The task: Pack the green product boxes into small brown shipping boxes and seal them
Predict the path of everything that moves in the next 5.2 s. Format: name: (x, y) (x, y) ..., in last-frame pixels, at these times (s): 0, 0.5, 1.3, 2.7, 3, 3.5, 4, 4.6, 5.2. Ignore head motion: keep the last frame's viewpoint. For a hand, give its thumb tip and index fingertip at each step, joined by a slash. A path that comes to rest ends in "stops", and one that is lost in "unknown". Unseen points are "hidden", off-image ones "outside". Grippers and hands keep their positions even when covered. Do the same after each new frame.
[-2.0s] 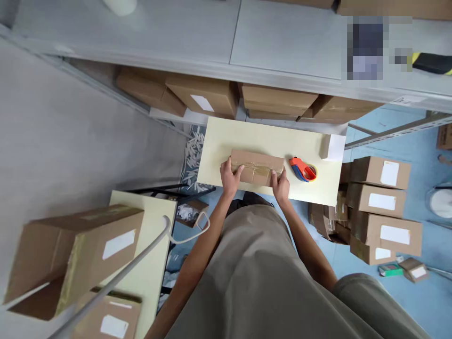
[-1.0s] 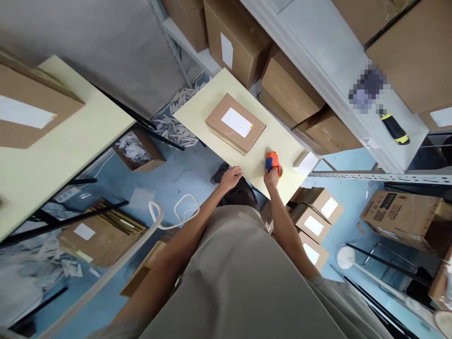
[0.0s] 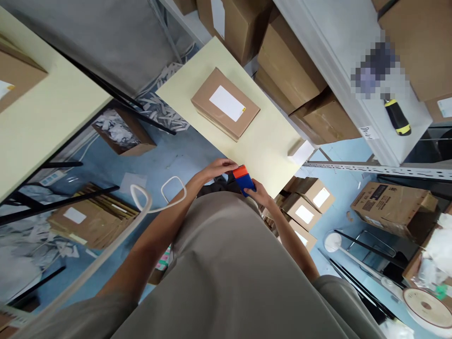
small brown shipping box: (225, 104) (225, 104) (225, 104) (241, 104) (241, 105) (240, 105) (231, 106) (234, 109) (232, 111)
orange and blue tape dispenser: (244, 179) (243, 181) (254, 170) (238, 153) (246, 160) (272, 139) (251, 141) (224, 140) (269, 155)
left hand: (239, 167)/(237, 169) (236, 172)/(235, 173) (224, 152)/(221, 154) (234, 128)/(223, 106) (234, 130)/(221, 109) (233, 132)/(220, 109) (212, 120)/(209, 96) (252, 124)/(247, 99) (247, 125)/(246, 98)
right hand: (244, 189)/(245, 186) (243, 187)/(245, 181) (254, 177)/(260, 170) (230, 161)/(235, 157) (237, 169)/(242, 166) (266, 143)/(270, 141) (246, 148)/(247, 142) (217, 147)/(211, 143) (263, 159)/(264, 160)

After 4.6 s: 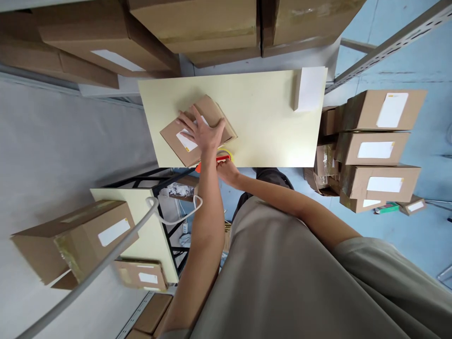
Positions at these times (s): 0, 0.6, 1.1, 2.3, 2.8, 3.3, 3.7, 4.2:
small brown shipping box: (197, 131) (198, 131) (199, 140) (198, 143) (197, 143) (189, 148) (162, 163) (162, 163)
orange and blue tape dispenser: (218, 161) (268, 133) (243, 144) (246, 126) (253, 109) (257, 135) (231, 85) outside
left hand: (226, 120)/(200, 101) (224, 125)/(198, 102) (228, 147)/(220, 122) (237, 148)/(230, 141) (236, 148)/(231, 141) (232, 147)/(229, 142) (215, 102)/(227, 93) (174, 29)/outside
right hand: (220, 169)/(215, 167) (268, 140)/(272, 137) (249, 151)/(246, 144) (240, 131)/(243, 132) (248, 117)/(254, 113) (253, 139)/(253, 135) (238, 104)/(237, 87) outside

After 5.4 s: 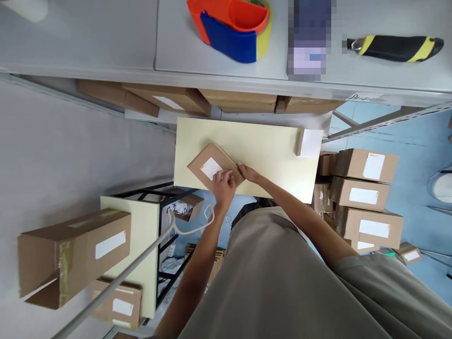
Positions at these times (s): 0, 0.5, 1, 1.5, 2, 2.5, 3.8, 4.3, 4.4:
small brown shipping box: (215, 169) (220, 173) (254, 178) (259, 183) (258, 189) (256, 175) (328, 266) (376, 283) (380, 274)
left hand: (231, 175)/(232, 169) (217, 137)/(211, 145) (234, 179)/(230, 186) (252, 184)/(249, 180) (247, 195)/(246, 178) (241, 193)/(232, 170) (314, 265)/(303, 253) (361, 282)/(357, 276) (364, 278)/(360, 272)
right hand: (237, 161)/(236, 171) (248, 172)/(240, 178) unknown

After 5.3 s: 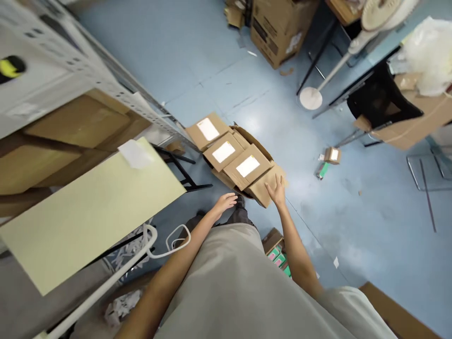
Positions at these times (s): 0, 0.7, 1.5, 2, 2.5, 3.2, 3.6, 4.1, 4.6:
small brown shipping box: (267, 186) (275, 181) stops
left hand: (239, 195)/(237, 194) (37, 205)/(43, 196) outside outside outside outside outside outside outside
right hand: (264, 183)/(275, 174) (52, 197)/(50, 172) outside outside outside outside outside outside outside

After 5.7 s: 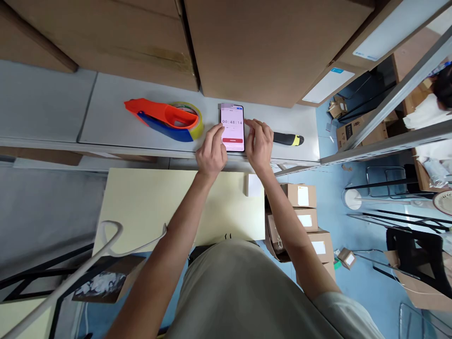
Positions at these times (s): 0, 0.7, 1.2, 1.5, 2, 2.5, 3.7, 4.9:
left hand: (222, 140)/(224, 127) (220, 169)/(220, 152) (208, 244)/(209, 236) (199, 262)/(200, 252) outside/(144, 332) outside outside outside
right hand: (251, 132)/(242, 119) (250, 166)/(251, 146) (245, 247)/(250, 229) (227, 253)/(229, 233) (171, 308)/(162, 286) outside outside outside

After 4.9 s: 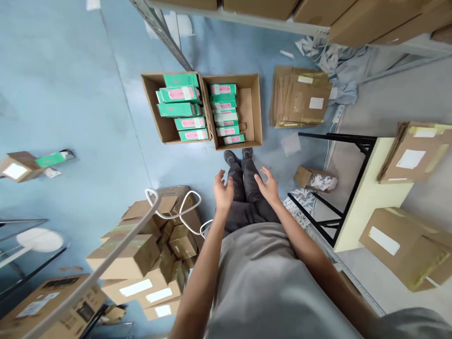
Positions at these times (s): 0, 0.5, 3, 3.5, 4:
green product box: hidden hidden (288, 177) (311, 271) (301, 305)
left hand: (229, 177)/(225, 169) (225, 143)/(220, 139) (273, 174)/(267, 165) (316, 255)/(315, 246) (312, 296)/(310, 287)
right hand: (255, 174)/(260, 167) (242, 139)/(243, 139) (312, 194)/(307, 186) (310, 302)/(307, 288) (293, 328)/(290, 315)

